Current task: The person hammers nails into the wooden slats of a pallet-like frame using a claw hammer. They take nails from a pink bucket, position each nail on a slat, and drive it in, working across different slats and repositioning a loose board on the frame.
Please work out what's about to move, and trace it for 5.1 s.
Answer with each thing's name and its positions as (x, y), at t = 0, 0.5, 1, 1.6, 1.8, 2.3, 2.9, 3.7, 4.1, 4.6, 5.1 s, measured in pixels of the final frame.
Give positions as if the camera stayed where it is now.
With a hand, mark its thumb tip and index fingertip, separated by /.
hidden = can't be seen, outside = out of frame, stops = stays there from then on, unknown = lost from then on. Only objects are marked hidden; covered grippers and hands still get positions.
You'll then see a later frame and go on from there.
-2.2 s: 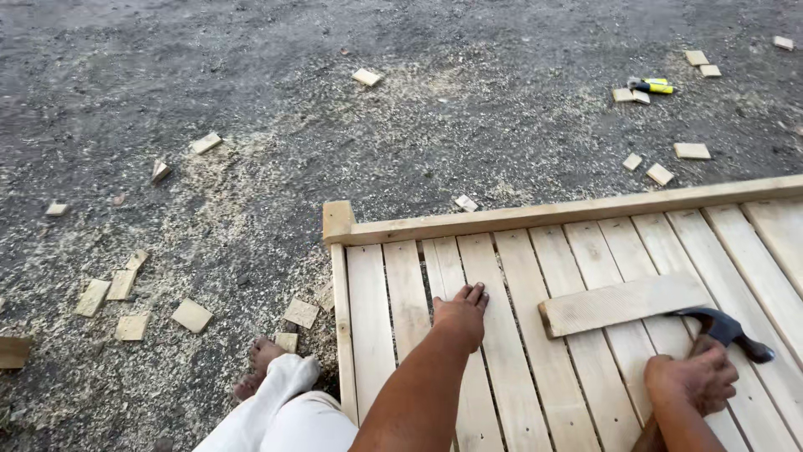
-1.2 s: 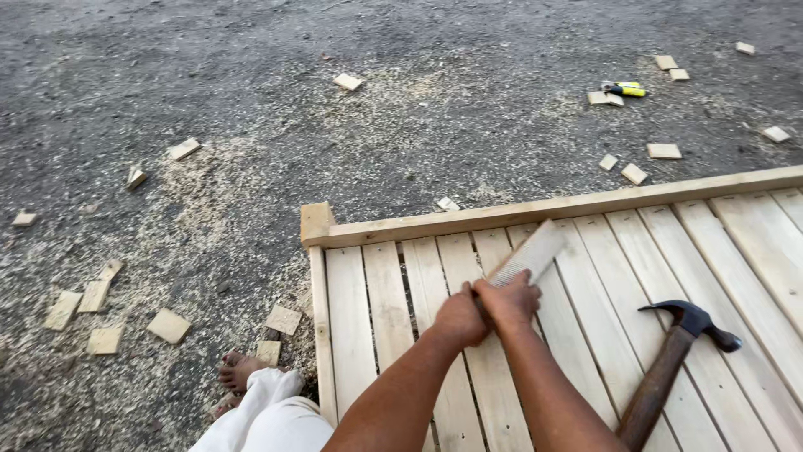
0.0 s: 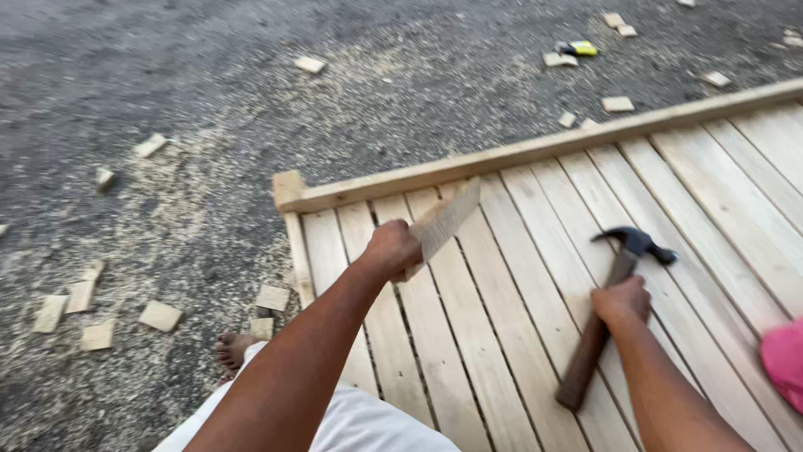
claw hammer with brown handle: (611, 299) (556, 285) (462, 281) (468, 277) (452, 255) (427, 248) (433, 228) (419, 215) (431, 188) (430, 218) (429, 223)
tapered wooden wedge board: (437, 229) (323, 246) (369, 244) (373, 246) (375, 252) (378, 252) (377, 199) (350, 202) (352, 196) (354, 205) (348, 207)
left hand: (419, 254)/(412, 243) (307, 281)/(301, 272) (400, 277)/(354, 242) (412, 253)/(360, 242) (414, 261)/(365, 248) (418, 253)/(386, 248) (399, 229)/(366, 182) (372, 220)/(344, 169) (375, 221)/(349, 172) (376, 220)/(360, 178) (370, 228)/(354, 179)
right hand: (592, 292)/(631, 283) (536, 287)/(555, 280) (446, 257)/(440, 254) (459, 282)/(459, 273) (441, 265)/(448, 256) (414, 250)/(421, 241) (424, 246)/(433, 234) (416, 229)/(427, 209) (423, 223)/(439, 208) (425, 228)/(436, 209) (427, 239)/(435, 224)

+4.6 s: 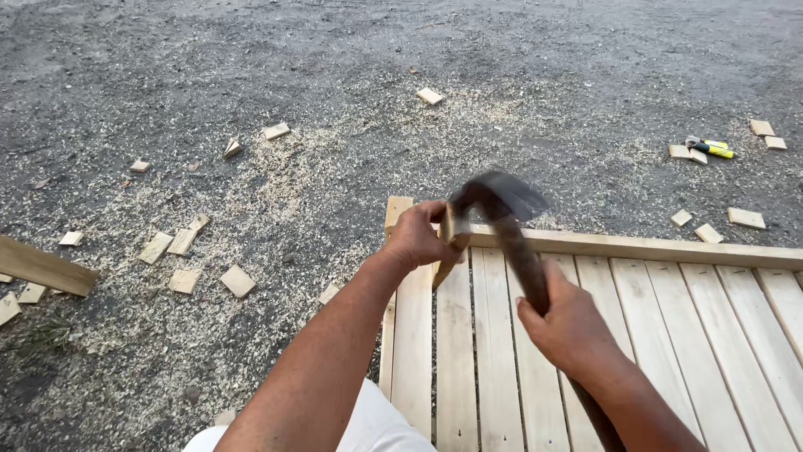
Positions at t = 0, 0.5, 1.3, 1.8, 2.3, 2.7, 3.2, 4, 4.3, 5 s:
claw hammer with brown handle: (536, 289) (530, 291) (547, 273) (527, 288) (517, 295) (536, 287) (552, 268) (519, 311) (499, 340) (460, 336)
left hand: (462, 263)/(457, 217) (453, 269)/(451, 217) (450, 267)/(446, 219) (447, 272)/(442, 226) (445, 277)/(437, 225) (456, 275)/(446, 223) (458, 279)/(447, 227) (394, 245)/(418, 218) (401, 210)/(426, 190) (459, 247)/(469, 227)
right hand: (517, 291)/(533, 275) (513, 302)/(526, 290) (521, 287)/(534, 266) (511, 303)/(524, 291) (497, 309)/(514, 299) (512, 296)/(524, 286) (516, 295)/(531, 271) (502, 323)/(519, 318) (498, 371)/(514, 363) (455, 383)/(470, 372)

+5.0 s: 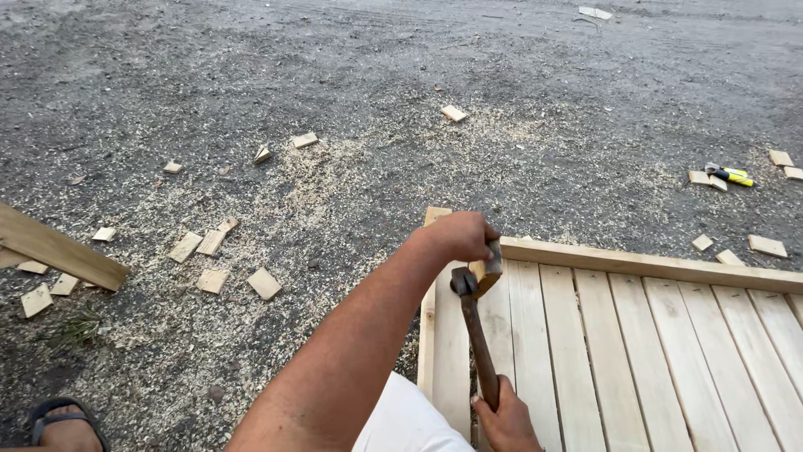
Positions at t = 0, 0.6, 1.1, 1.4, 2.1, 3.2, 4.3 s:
claw hammer with brown handle: (481, 349) (477, 326) (490, 317) (485, 322) (490, 318) (492, 315) (496, 367)
left hand: (486, 260)/(496, 241) (519, 224)/(515, 231) (506, 209)/(500, 219) (485, 197)/(483, 214) (477, 188)/(475, 211) (468, 180)/(468, 201) (493, 298)/(509, 232)
right hand: (475, 397)/(490, 386) (472, 350)/(490, 345) (485, 343)/(501, 339) (479, 341)/(497, 339) (485, 344)/(499, 340) (485, 332)/(501, 335) (506, 420)/(522, 415)

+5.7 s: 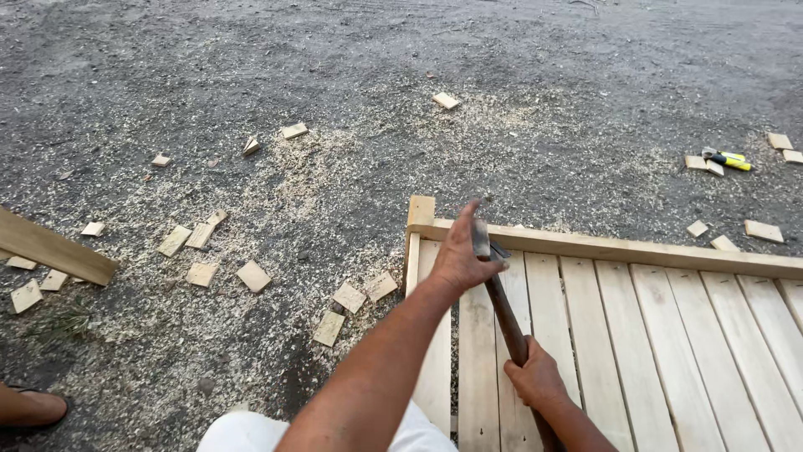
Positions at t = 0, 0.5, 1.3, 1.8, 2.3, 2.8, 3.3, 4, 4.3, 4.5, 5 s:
claw hammer with brown handle: (511, 329) (513, 322) (525, 323) (520, 295) (520, 295) (520, 295) (520, 295) (510, 329) (486, 303) (480, 290) (482, 301)
tapered wooden wedge board: (481, 244) (479, 259) (475, 282) (478, 292) (482, 287) (463, 318) (467, 289) (436, 265) (426, 262) (424, 262) (413, 263)
left hand: (505, 268)/(476, 205) (491, 266)/(477, 234) (493, 292)/(474, 252) (510, 253)/(499, 261) (510, 248)/(504, 262) (501, 379)/(491, 393) (489, 319)/(491, 288) (430, 229)/(442, 204) (426, 212)/(432, 190) (419, 209)/(424, 190) (405, 231)/(401, 206)
right hand: (508, 362)/(518, 348) (501, 361)/(514, 351) (516, 390)/(524, 390) (478, 245)/(461, 258) (482, 249)/(461, 269) (471, 331)/(459, 351) (477, 294)/(461, 307) (492, 356)/(500, 342) (476, 325)/(490, 313) (469, 312)/(484, 301) (466, 314)/(481, 314)

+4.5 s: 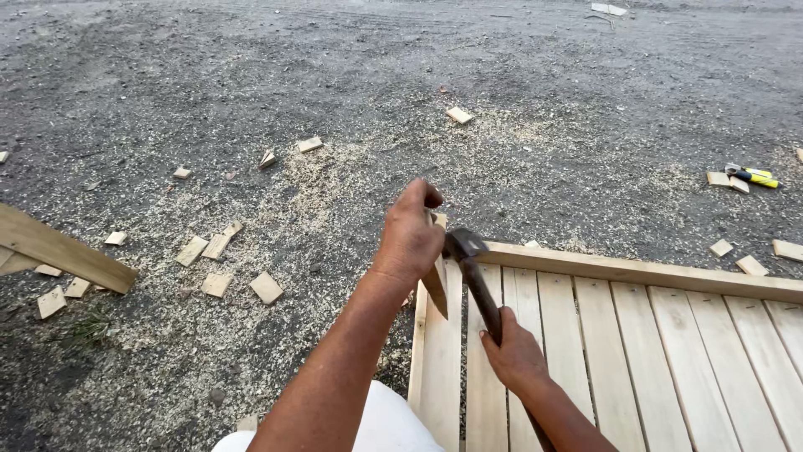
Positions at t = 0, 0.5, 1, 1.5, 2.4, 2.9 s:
claw hammer with brown handle: (489, 314) (492, 325) (567, 352) (565, 357) (627, 344) (648, 347)
tapered wooden wedge board: (434, 279) (424, 280) (487, 277) (488, 291) (510, 266) (516, 265)
left hand: (430, 226)/(435, 207) (416, 248)/(412, 222) (468, 249)/(479, 232) (484, 257)/(489, 235) (535, 273)/(515, 220) (541, 279)/(518, 222)
right hand: (480, 330)/(496, 319) (477, 332)/(492, 332) (553, 344)/(552, 359) (546, 352)/(545, 367) (563, 349)/(582, 344) (581, 350)/(601, 347)

